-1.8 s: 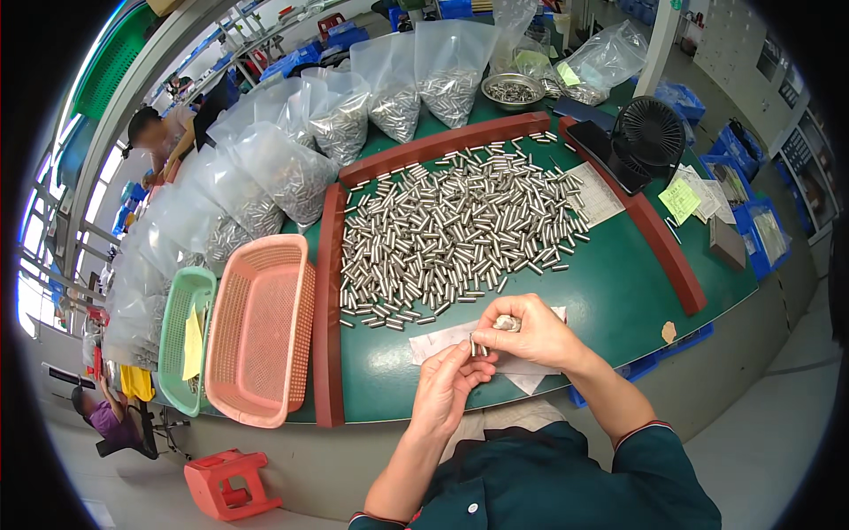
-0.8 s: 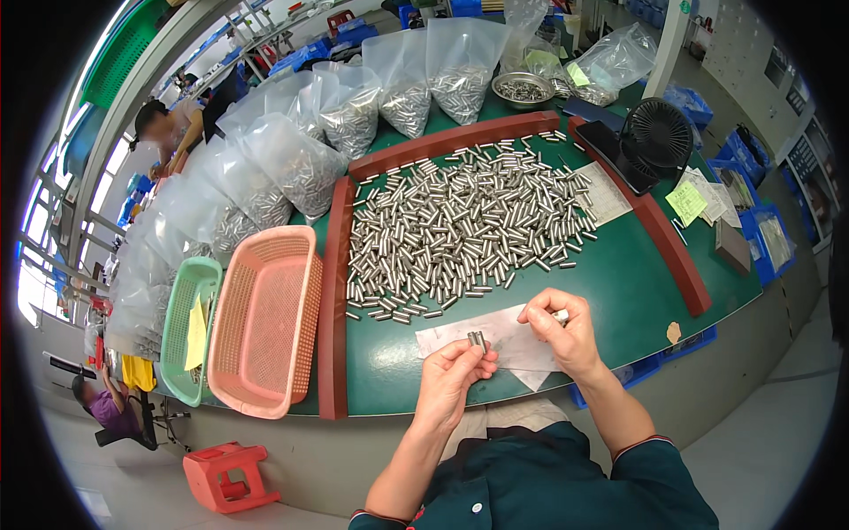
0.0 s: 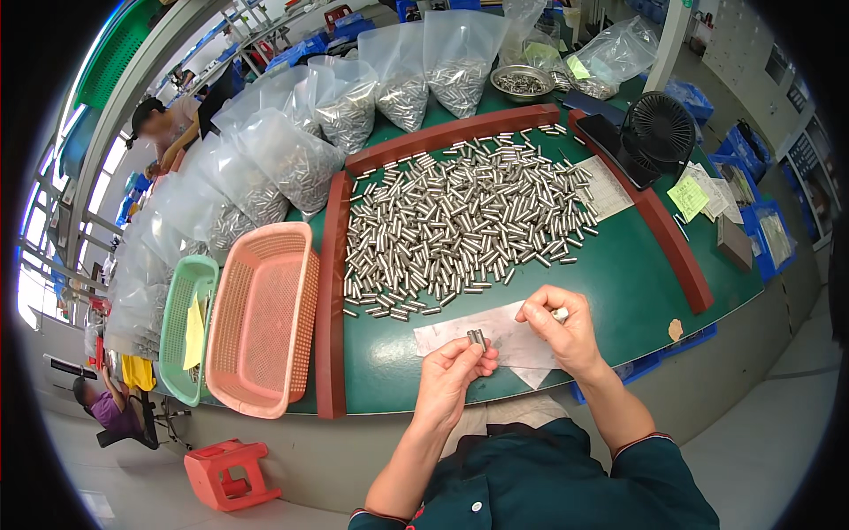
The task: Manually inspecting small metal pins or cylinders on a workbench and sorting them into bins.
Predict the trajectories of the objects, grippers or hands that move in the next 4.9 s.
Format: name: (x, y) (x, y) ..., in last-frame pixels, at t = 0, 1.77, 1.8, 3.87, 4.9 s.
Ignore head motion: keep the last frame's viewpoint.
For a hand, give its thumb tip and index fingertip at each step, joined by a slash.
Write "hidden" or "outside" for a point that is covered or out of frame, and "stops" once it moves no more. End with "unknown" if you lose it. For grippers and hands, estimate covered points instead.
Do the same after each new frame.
metal scraper with taped handle: (547, 315) (538, 343) (531, 352) hidden hidden
right hand: (522, 306)/(516, 320) (529, 358)/(517, 345) (523, 363)/(515, 350) outside outside

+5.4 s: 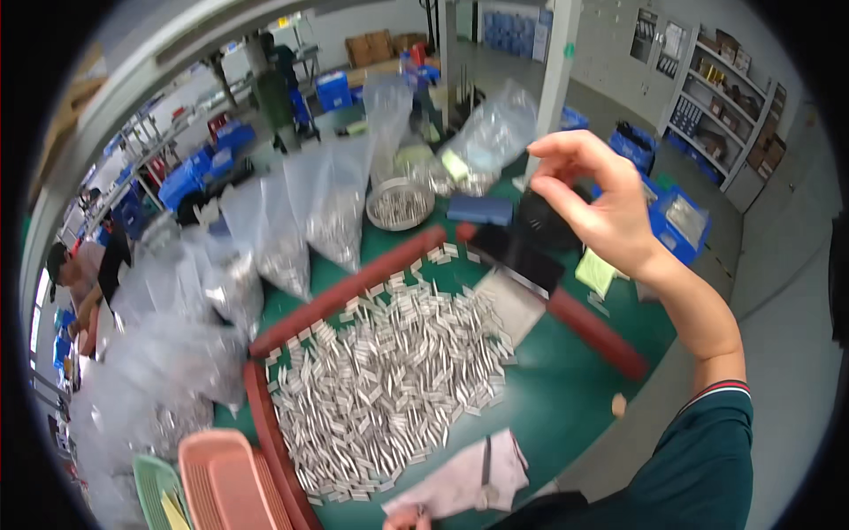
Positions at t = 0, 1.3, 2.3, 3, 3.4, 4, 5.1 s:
first bunch of metal pins: (421, 511) (414, 494) (414, 497) stops
thin dark metal rod: hidden (488, 497) (434, 504) (477, 493) (475, 510) (471, 479) (471, 513)
right hand: (531, 182)/(526, 153) (453, 500)/(463, 500) (453, 511)/(458, 511) (441, 502)/(449, 500) (449, 506)/(445, 509) (442, 495)/(448, 493) (447, 508)/(445, 510)

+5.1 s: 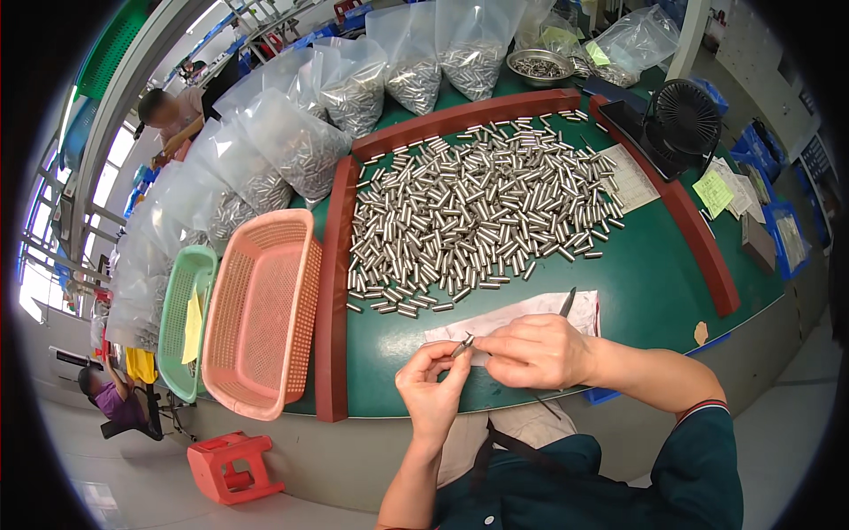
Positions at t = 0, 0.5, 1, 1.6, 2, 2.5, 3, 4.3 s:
thin dark metal rod: (520, 378) (550, 312) (549, 333) (553, 335) (550, 334) (542, 346) (539, 369) (514, 411)
right hand: (496, 362)/(495, 360) (511, 323)/(514, 317) (501, 341)/(510, 337) (508, 342)/(515, 337) (507, 341)/(512, 338) (505, 348)/(508, 345) (503, 361)/(498, 360) (498, 393)/(484, 392)

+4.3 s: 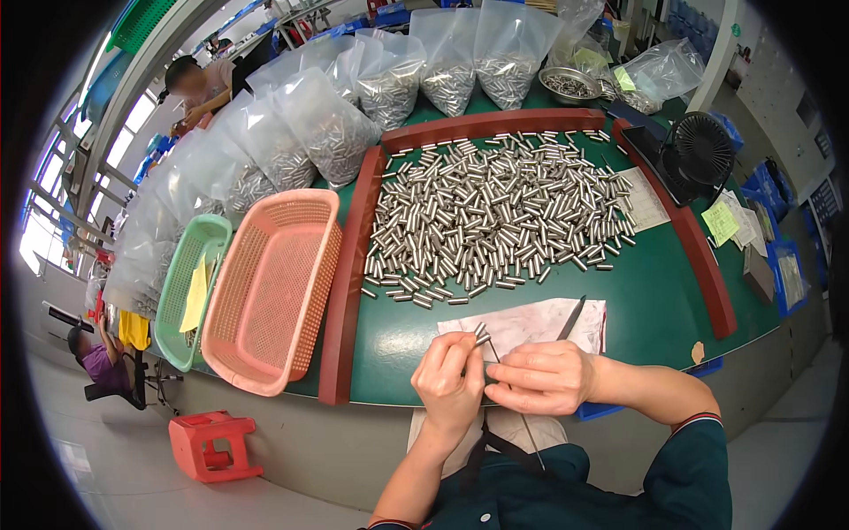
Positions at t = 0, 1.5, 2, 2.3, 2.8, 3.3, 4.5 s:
first bunch of metal pins: (480, 334) (475, 334) (492, 331) (489, 328) (502, 317) (482, 318) (465, 318)
thin dark metal rod: (519, 408) (582, 328) (625, 245) (617, 262) (613, 274) (609, 287) (597, 292)
left hand: (468, 348)/(469, 340) (466, 353)/(461, 335) (467, 351)/(466, 341) (457, 349)/(463, 339) (460, 345)/(467, 334) (445, 335)/(454, 330) (439, 328)/(451, 332)
right hand: (504, 390)/(493, 386) (543, 309)/(542, 303) (570, 235)/(574, 228) (570, 248)/(574, 241) (570, 254)/(576, 246) (568, 262)/(572, 252) (562, 267)/(563, 257)

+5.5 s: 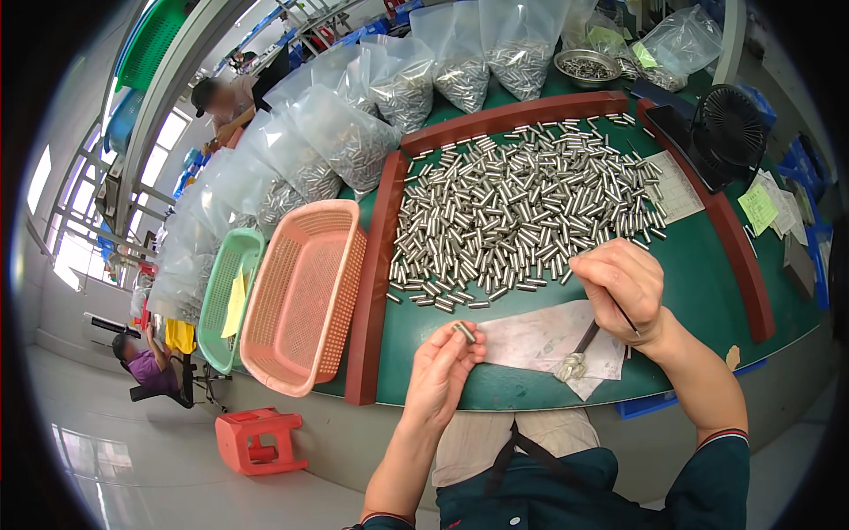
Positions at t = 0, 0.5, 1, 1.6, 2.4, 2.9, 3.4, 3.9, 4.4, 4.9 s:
first bunch of metal pins: (464, 331) (305, 322) (322, 307) (322, 307) (322, 307) (322, 307) (322, 307) (322, 307) hidden hidden
thin dark metal rod: (609, 293) (607, 300) (605, 300) (603, 303) (596, 301) stops
second bunch of metal pins: hidden hidden hidden hidden hidden hidden (472, 307) (496, 299) (502, 296) (505, 296)
left hand: (451, 336)/(463, 327) (298, 328)/(289, 318) (449, 309)/(451, 297) (460, 305)/(466, 291) (467, 323)/(470, 312) (473, 316)/(474, 306) (465, 313)/(467, 300) (491, 308)/(490, 297) (499, 300)/(496, 294) (501, 302)/(498, 295)

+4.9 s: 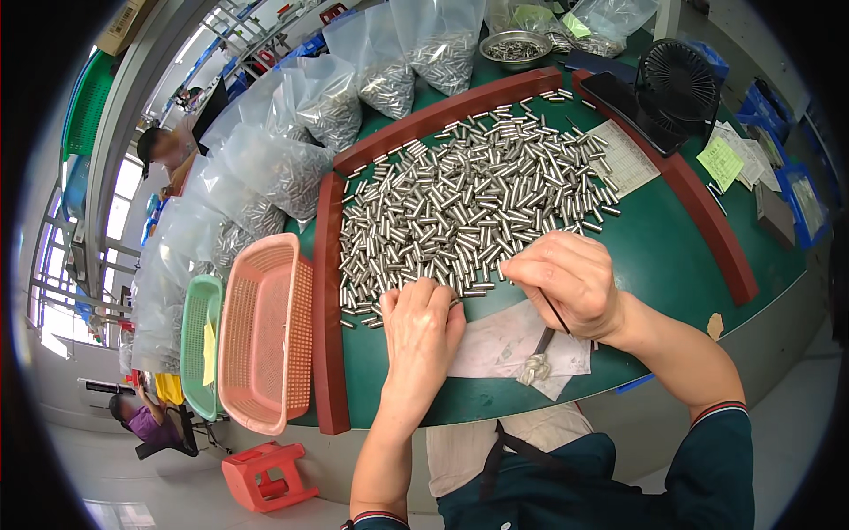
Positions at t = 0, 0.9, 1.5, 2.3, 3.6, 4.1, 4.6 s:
metal scraper with taped handle: (541, 348) (541, 348) (541, 348) (532, 294) hidden (485, 343) (475, 344)
thin dark metal rod: (545, 295) (582, 236) (653, 233) stops
second bunch of metal pins: (455, 303) (465, 345) (468, 344) (468, 346) (465, 352) stops
left hand: (452, 310)/(447, 304) (463, 356)/(458, 342) (463, 357)/(459, 346) (466, 358)/(461, 344) (460, 362)/(454, 349) (464, 361)/(456, 345) (466, 361)/(459, 345)
right hand: (518, 270)/(509, 267) (609, 262)/(604, 252) (620, 309)/(620, 309) (528, 304)/(515, 275) (487, 264)/(495, 324) (491, 268)/(501, 328) (485, 292)/(491, 334)

